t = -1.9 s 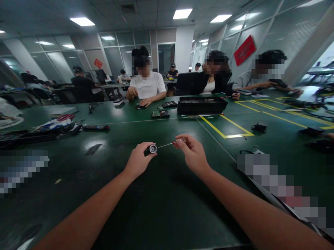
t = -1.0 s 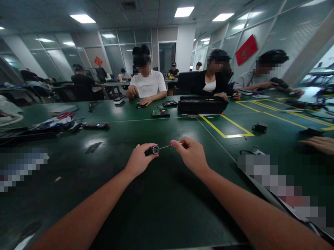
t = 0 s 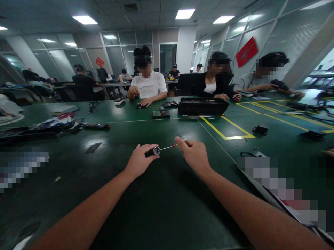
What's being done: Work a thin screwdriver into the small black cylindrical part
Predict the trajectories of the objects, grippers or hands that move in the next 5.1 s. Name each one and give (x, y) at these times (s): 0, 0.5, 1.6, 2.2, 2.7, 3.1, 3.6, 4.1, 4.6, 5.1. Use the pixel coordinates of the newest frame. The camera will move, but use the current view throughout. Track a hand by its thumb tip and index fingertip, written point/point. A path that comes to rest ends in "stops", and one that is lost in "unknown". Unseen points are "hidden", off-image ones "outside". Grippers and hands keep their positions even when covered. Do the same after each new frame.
small black cylindrical part: (153, 151) (152, 150) (150, 150) (153, 152) (152, 151) (154, 151) (157, 153) (156, 153) (151, 144) (164, 158)
left hand: (158, 155)/(159, 146) (156, 153)/(157, 144) (155, 154)/(156, 145) (157, 156)/(158, 146) (156, 155)/(158, 145) (157, 154)/(160, 143) (160, 156)/(162, 146) (160, 157)/(162, 146) (153, 146)/(154, 139) (171, 167)/(174, 162)
right hand: (177, 138)/(182, 153) (173, 142)/(180, 156) (170, 150)/(166, 146) (173, 145)/(168, 146) (172, 145)/(169, 146) (177, 139)/(175, 141) (184, 135)/(181, 139) (181, 137)/(179, 142) (177, 138)/(175, 141) (175, 139)/(173, 144)

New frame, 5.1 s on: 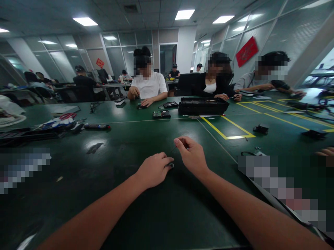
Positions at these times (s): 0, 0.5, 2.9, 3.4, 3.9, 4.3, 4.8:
small black cylindrical part: hidden hidden hidden hidden (48, 162) (134, 140) (153, 149)
left hand: (171, 167)/(175, 162) (168, 162)/(168, 160) unknown

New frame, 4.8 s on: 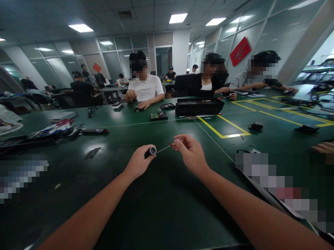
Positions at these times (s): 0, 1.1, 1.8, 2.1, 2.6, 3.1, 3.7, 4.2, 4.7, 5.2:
right hand: (175, 140)/(173, 140) (171, 141)/(176, 150) (170, 147)/(169, 147) (171, 143)/(168, 149) (171, 145)/(167, 144) (171, 146)/(168, 145) (169, 148)/(169, 147) (169, 147)/(169, 148) (170, 146)/(169, 148) (170, 145)/(170, 148)

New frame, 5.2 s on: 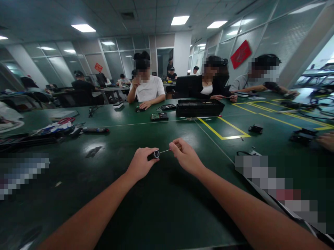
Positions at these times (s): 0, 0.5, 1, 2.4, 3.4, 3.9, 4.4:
thin red-handled screwdriver: (171, 149) (172, 150) (174, 145) (175, 147) (180, 144) (185, 133) (183, 134)
small black cylindrical part: (154, 155) (154, 155) (157, 154) (157, 155) (157, 153) (156, 143) (171, 143)
small round insert: hidden hidden hidden hidden (168, 151) (173, 146) (174, 145)
left hand: (158, 158)/(159, 150) (157, 159)/(159, 150) (159, 157)/(162, 148) (160, 157)/(161, 149) (160, 156)/(161, 148) (161, 145)/(161, 142) (176, 148)/(176, 145)
right hand: (171, 145)/(171, 149) (173, 143)/(171, 148) (177, 138)/(175, 143) (177, 140)/(174, 142) (184, 136)/(182, 141) (188, 134)/(186, 132) (187, 134)/(185, 133)

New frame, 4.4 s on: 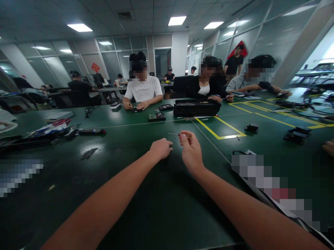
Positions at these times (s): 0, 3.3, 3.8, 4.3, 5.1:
thin red-handled screwdriver: (179, 135) (173, 142) stops
right hand: (183, 134)/(181, 133) (175, 139)/(173, 139) (175, 139)/(173, 139) (174, 138)/(171, 141) (173, 139)/(171, 141)

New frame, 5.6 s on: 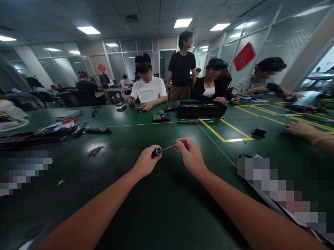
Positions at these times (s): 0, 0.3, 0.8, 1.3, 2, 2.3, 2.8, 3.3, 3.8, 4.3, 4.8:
thin red-handled screwdriver: (174, 145) (173, 146) (174, 148) (174, 150) (174, 149) (174, 149) (181, 145) (177, 146) (177, 147) (183, 144) (178, 145)
right hand: (176, 141)/(175, 143) (175, 142)/(174, 145) (176, 143)/(174, 147) (176, 143)/(173, 148) (176, 146)/(173, 143) (175, 144)/(174, 143) (185, 137)/(183, 143) (179, 139)/(177, 144) (178, 141)/(176, 147) (187, 136)/(185, 142) (181, 138)/(179, 142)

